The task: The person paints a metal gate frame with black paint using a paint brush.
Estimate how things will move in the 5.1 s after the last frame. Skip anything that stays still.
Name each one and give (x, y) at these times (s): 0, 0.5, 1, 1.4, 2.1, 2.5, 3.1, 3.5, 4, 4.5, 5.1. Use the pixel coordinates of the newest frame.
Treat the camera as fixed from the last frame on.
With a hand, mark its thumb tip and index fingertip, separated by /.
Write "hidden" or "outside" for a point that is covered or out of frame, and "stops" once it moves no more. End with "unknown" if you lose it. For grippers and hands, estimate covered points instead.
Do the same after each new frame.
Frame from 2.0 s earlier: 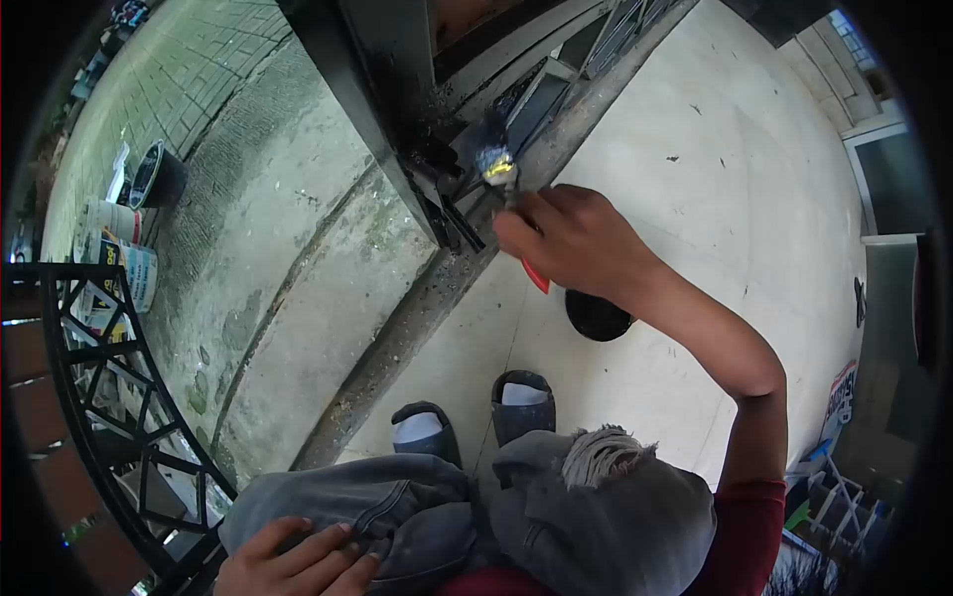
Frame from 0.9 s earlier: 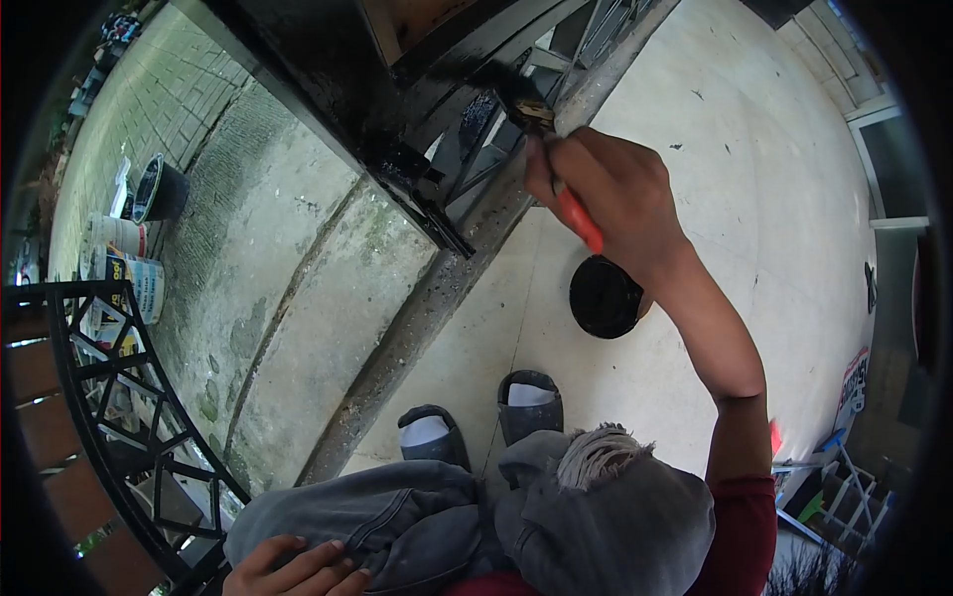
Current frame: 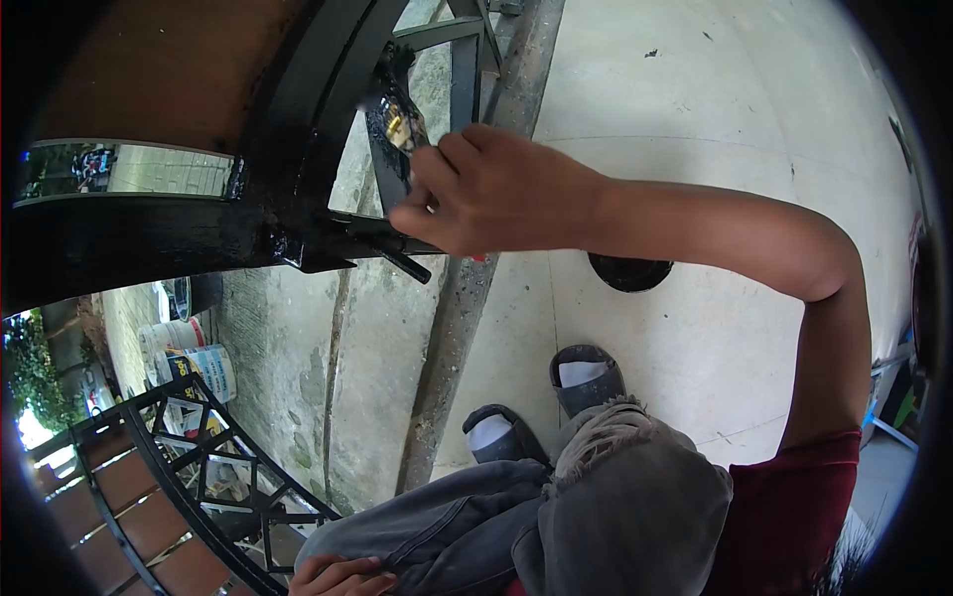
paint brush with orange handle: (417, 152) (409, 157) (430, 156) (430, 161) (423, 212) (404, 206) (435, 231) (435, 222) (428, 208) (418, 155) (410, 164)
left hand: outside/(401, 581) outside/(394, 588) outside/(395, 579) outside/(399, 578) outside/(396, 576) outside/(393, 575) outside/(390, 574) outside/(387, 560) (382, 577)/(381, 538) (382, 573)/(380, 531) (383, 595)/(379, 563)
right hand: (429, 213)/(459, 209) (421, 201)/(451, 193) (447, 181)/(466, 181) (434, 194)/(459, 196) (438, 228)/(439, 220) (430, 221)/(426, 224) (472, 240)/(444, 237) (461, 248)/(437, 235) (464, 227)/(448, 214) (424, 168)/(428, 154) (407, 147)/(442, 158)

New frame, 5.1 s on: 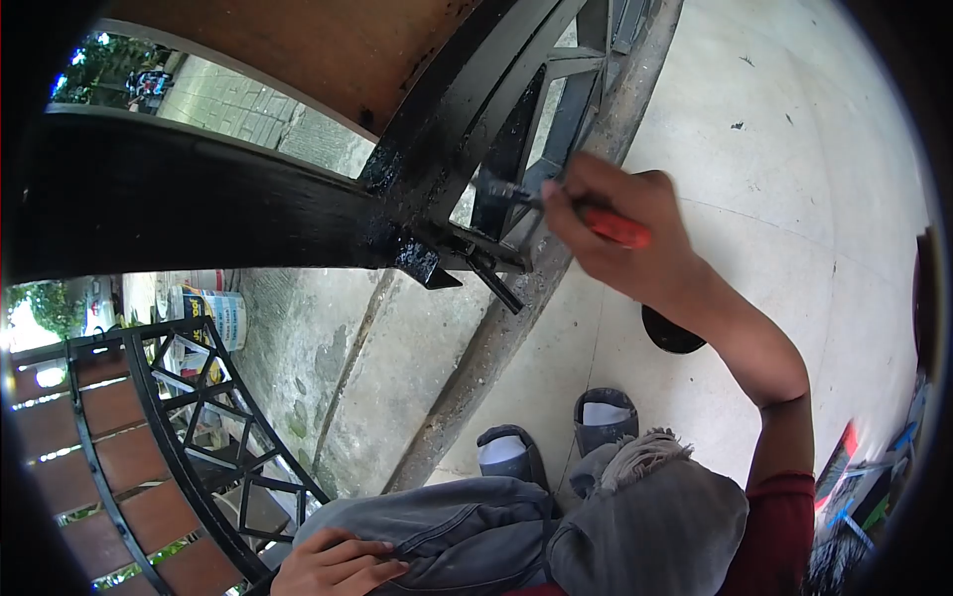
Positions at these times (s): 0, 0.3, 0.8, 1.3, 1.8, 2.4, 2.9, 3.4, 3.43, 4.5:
paint brush with orange handle: (551, 204) (522, 227) (529, 224) (570, 171) (577, 172) (526, 226) (550, 207) (572, 174) (564, 180) (544, 226)
left hand: outside/(403, 568) outside/(405, 578) outside/(416, 566) outside/(403, 564) (396, 591)/(389, 557) outside/(374, 576) outside outside/(388, 590) outside/(388, 590) (381, 588)/(382, 562)
right hand: (552, 187)/(585, 210) (525, 215)/(566, 231) (522, 227)/(559, 237) (558, 161)/(588, 191) (572, 179)/(599, 199) (524, 244)/(547, 246) (557, 227)/(575, 229) (574, 218)/(581, 211) (566, 232)/(572, 226) (547, 258)/(561, 262)

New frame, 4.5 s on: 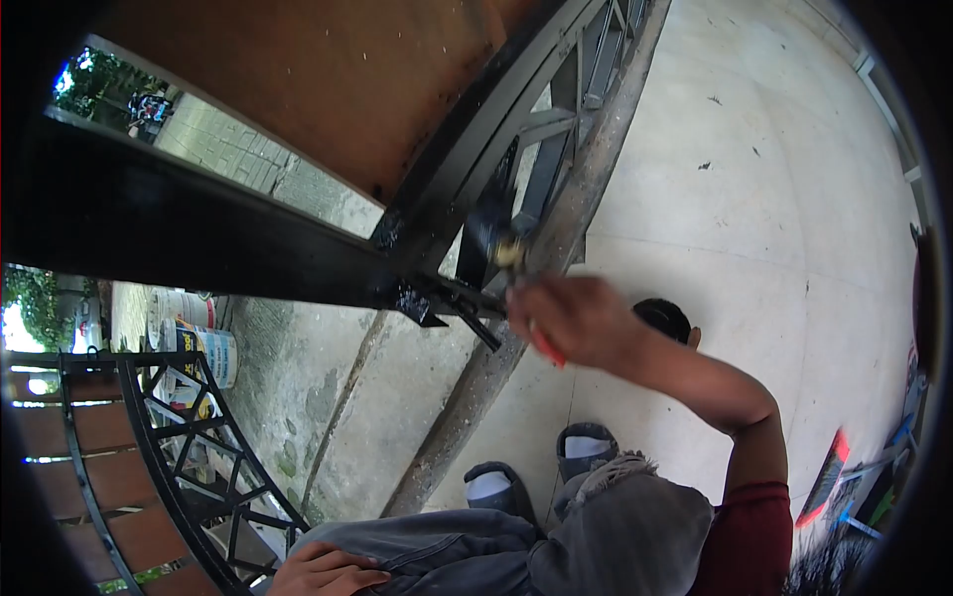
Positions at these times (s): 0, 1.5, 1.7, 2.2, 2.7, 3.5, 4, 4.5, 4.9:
paint brush with orange handle: (517, 276) (513, 303) (562, 231) (514, 285) (516, 270) (509, 288) (599, 270) (590, 267) (540, 234)
left hand: outside/(378, 576) (387, 569)/(397, 548) (409, 563)/(420, 537) (402, 589)/(407, 564) outside/(404, 564) outside/(415, 565) (484, 564)/(486, 519) (501, 561)/(468, 516) (461, 589)/(438, 555)
right hand: (520, 303)/(531, 305) (517, 326)/(523, 317) (554, 253)/(571, 254) (510, 312)/(532, 313) (507, 268)/(531, 275) (514, 277)/(537, 292) (594, 262)/(616, 278) (608, 276)/(599, 271) (559, 209)/(548, 228)

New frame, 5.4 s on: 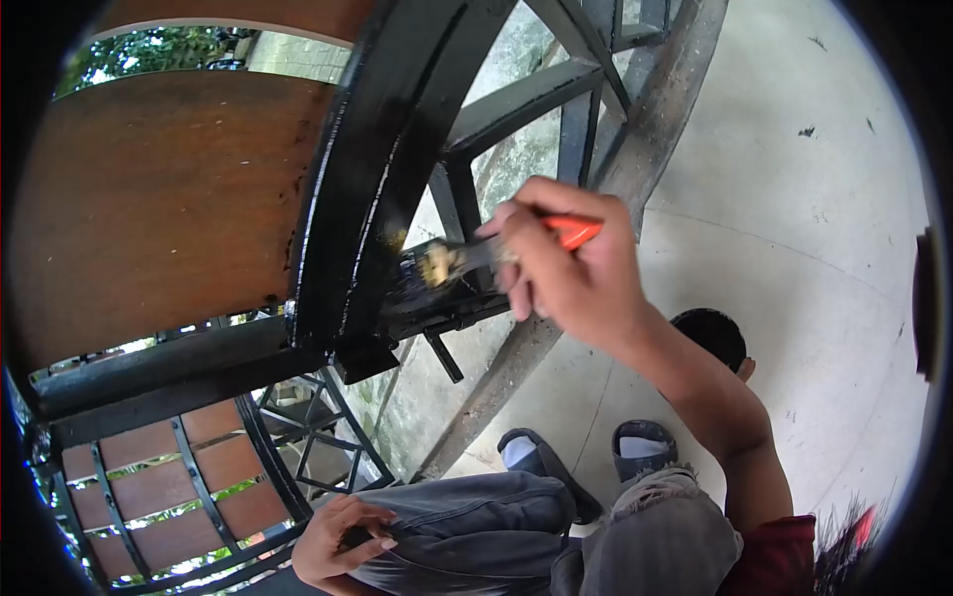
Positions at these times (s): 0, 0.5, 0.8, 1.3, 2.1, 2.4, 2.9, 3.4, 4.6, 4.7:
paint brush with orange handle: (484, 253) (474, 270) (496, 258) (500, 270) (493, 289) (502, 325) (447, 323) (443, 309) (480, 269) (484, 282)
left hand: (391, 545)/(390, 518) (390, 468)/(391, 454) (390, 442)/(394, 430) (389, 460)/(395, 450) (422, 553)/(414, 524) outside/(454, 578) (427, 592)/(424, 558) outside/(427, 572) (427, 585)/(436, 549) (429, 586)/(445, 545)
right hand: (497, 230)/(492, 253) (463, 266)/(493, 279) (501, 244)/(533, 260) (506, 256)/(536, 270) (480, 289)/(507, 295) (494, 313)/(521, 318) (453, 320)/(477, 322) (441, 302)/(470, 316) (488, 262)/(509, 275) (494, 271)/(520, 283)

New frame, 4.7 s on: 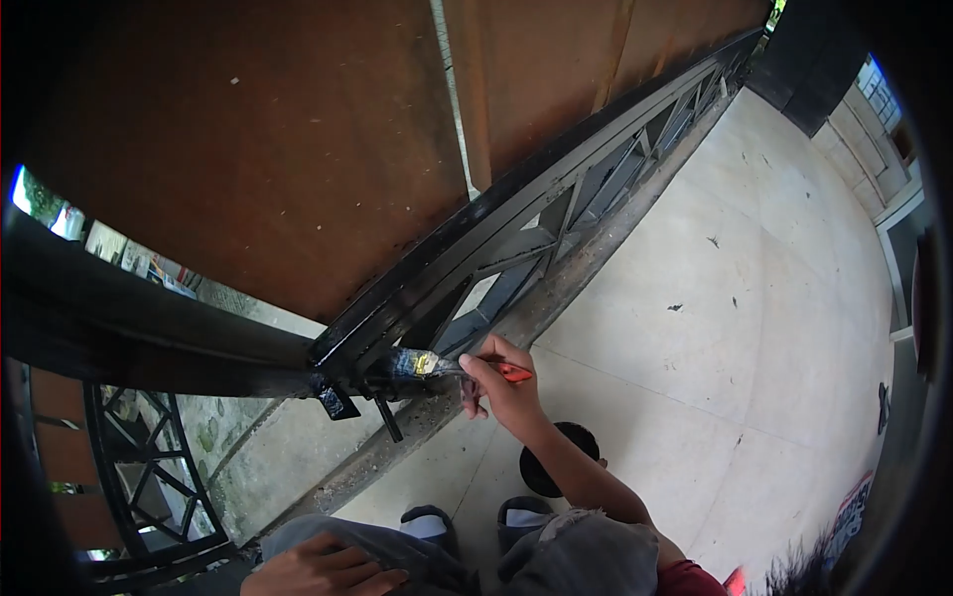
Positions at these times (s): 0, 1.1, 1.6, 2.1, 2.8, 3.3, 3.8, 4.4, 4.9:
paint brush with orange handle: (451, 367) (472, 377) (472, 366) (469, 363) (469, 385) (493, 439) (573, 402) (498, 419) (510, 438)
left hand: outside/(409, 578) outside/(381, 572) (373, 559)/(387, 516) (382, 555)/(391, 513) outside/(385, 572) outside unknown
right hand: (463, 361)/(478, 374) (479, 372)/(496, 379) (476, 369)/(496, 370) (485, 353)/(495, 363) (483, 373)/(502, 386) (493, 429)/(515, 435) (592, 380)/(614, 400) (508, 399)/(528, 418) (518, 422)/(527, 434)

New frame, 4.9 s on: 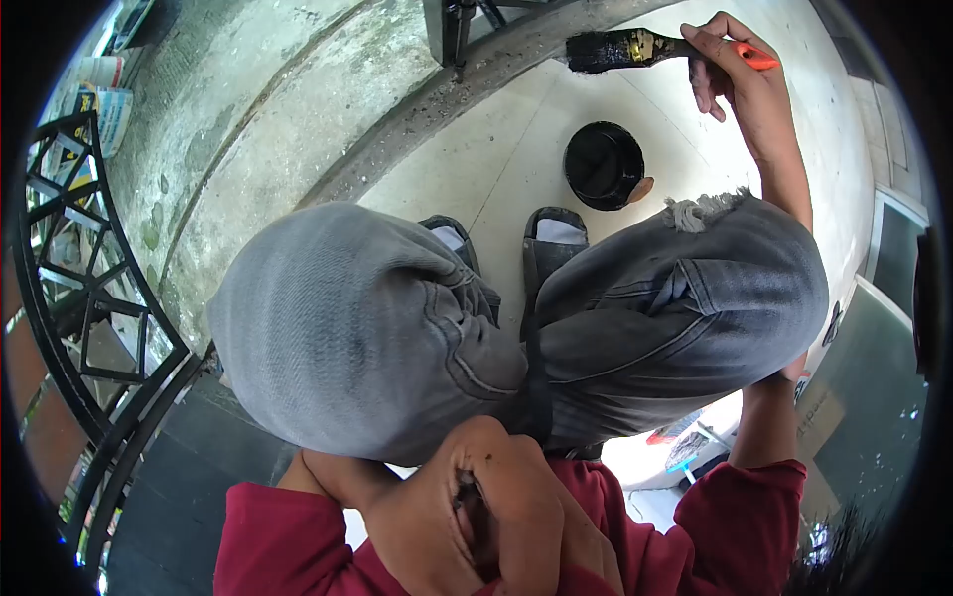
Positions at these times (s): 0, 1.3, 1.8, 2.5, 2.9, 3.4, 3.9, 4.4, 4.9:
paint brush with orange handle: (670, 49) (647, 166) (671, 161) (669, 170) (650, 170) (647, 170) (669, 176) (691, 200) (631, 183)
left hand: (441, 584)/(473, 563) outside/(692, 524) outside (463, 306)/(479, 306) (396, 373)/(410, 374) (399, 377)/(411, 380) (385, 375)/(395, 378) (478, 346)/(483, 343) (502, 310)/(492, 311)
right hand: (696, 27)/(694, 49) (650, 156)/(661, 161) (686, 141)/(688, 165) (702, 155)/(693, 178) (708, 183)/(696, 204) (698, 219)/(687, 238) (682, 251)/(672, 266) (698, 167)/(693, 185) (661, 175)/(655, 200)

